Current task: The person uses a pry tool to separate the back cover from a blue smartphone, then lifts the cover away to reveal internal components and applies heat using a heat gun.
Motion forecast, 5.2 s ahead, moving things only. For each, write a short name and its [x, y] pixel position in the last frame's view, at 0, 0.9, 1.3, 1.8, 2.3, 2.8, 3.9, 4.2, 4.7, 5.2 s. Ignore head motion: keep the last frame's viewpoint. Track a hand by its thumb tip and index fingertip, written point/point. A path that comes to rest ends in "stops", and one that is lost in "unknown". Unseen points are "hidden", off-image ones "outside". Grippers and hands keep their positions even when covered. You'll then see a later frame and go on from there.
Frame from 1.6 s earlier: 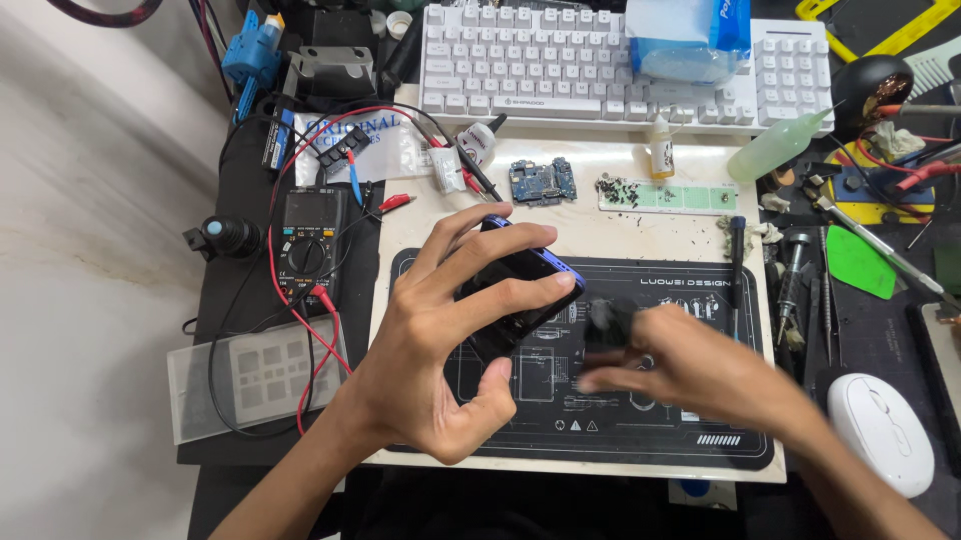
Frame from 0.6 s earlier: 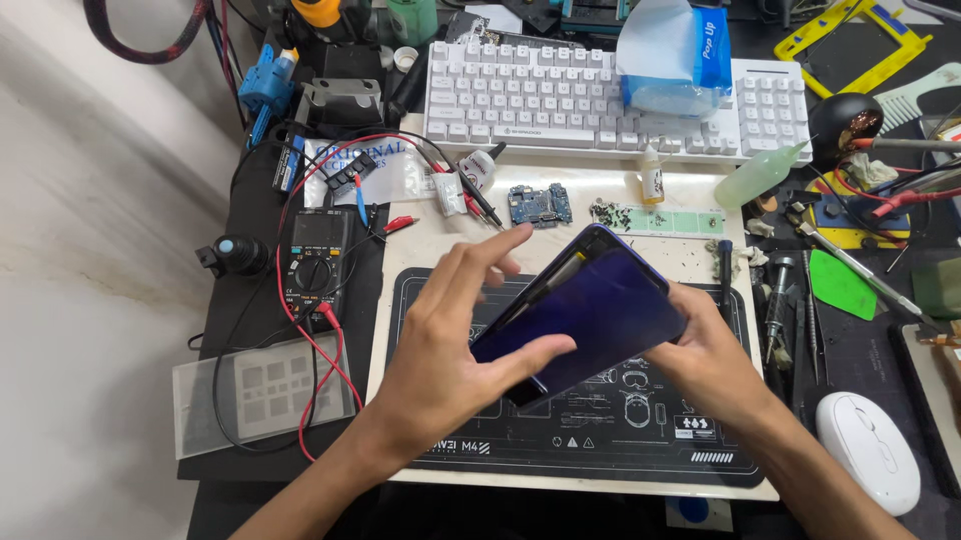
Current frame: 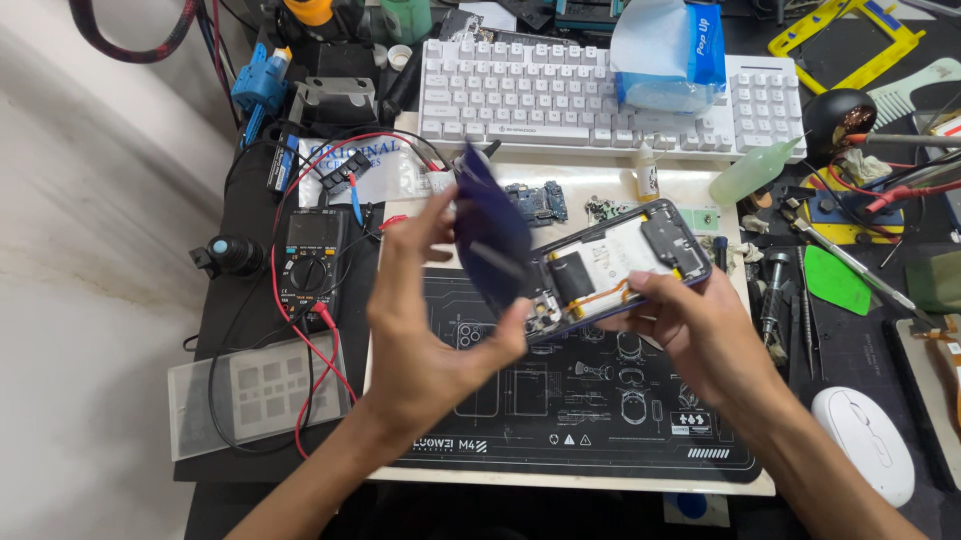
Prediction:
blue smartphone body: [613, 270] [553, 330] [542, 348] [572, 350] [560, 350] stops
phone back cover: [493, 237] [361, 182] [497, 254] [529, 305] [550, 329] [554, 332] [554, 373] [600, 393] [745, 428] [768, 436]
left hand: [517, 308]/[446, 193] [330, 215]/[400, 147] [455, 236]/[525, 242] [517, 301]/[543, 297] [540, 332]/[562, 315] [550, 337]/[570, 322] [583, 321]/[571, 335] [640, 332]/[630, 344] [792, 358]/[777, 363] [822, 366]/[817, 382]
right hand: [639, 277]/[628, 262] [600, 343]/[590, 315] [581, 349]/[592, 333] [597, 361]/[596, 301] [631, 293]/[621, 317] [628, 299]/[630, 322] [607, 324]/[618, 339] [778, 362]/[771, 354] outside outside

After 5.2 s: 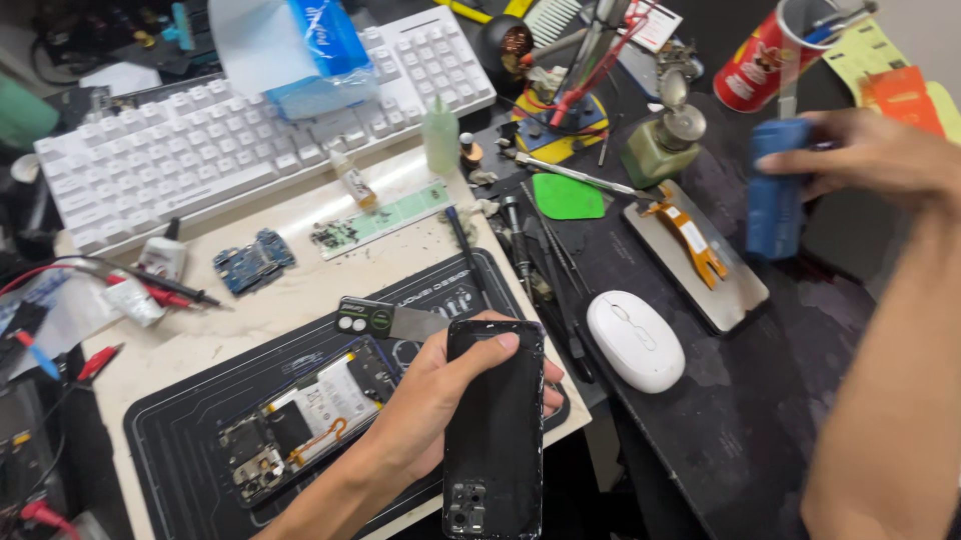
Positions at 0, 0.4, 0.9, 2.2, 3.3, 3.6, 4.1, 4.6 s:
phone back cover: [494, 429] [368, 472] [228, 523] outside outside outside outside outside
blue rotary tool with thin metal rod: [776, 189] [641, 272] [431, 403] [423, 425] [422, 436] stops
left hand: [511, 338]/[525, 348] [390, 385]/[416, 393] [242, 437]/[257, 425] [227, 472]/[242, 475] [229, 466]/[236, 480] [229, 464]/[241, 468] [227, 461]/[241, 456] [231, 455]/[245, 448]
right hand: [767, 168]/[769, 147] [760, 150]/[724, 136] [434, 436]/[416, 374] [432, 451]/[415, 381] [433, 463]/[412, 393] stops

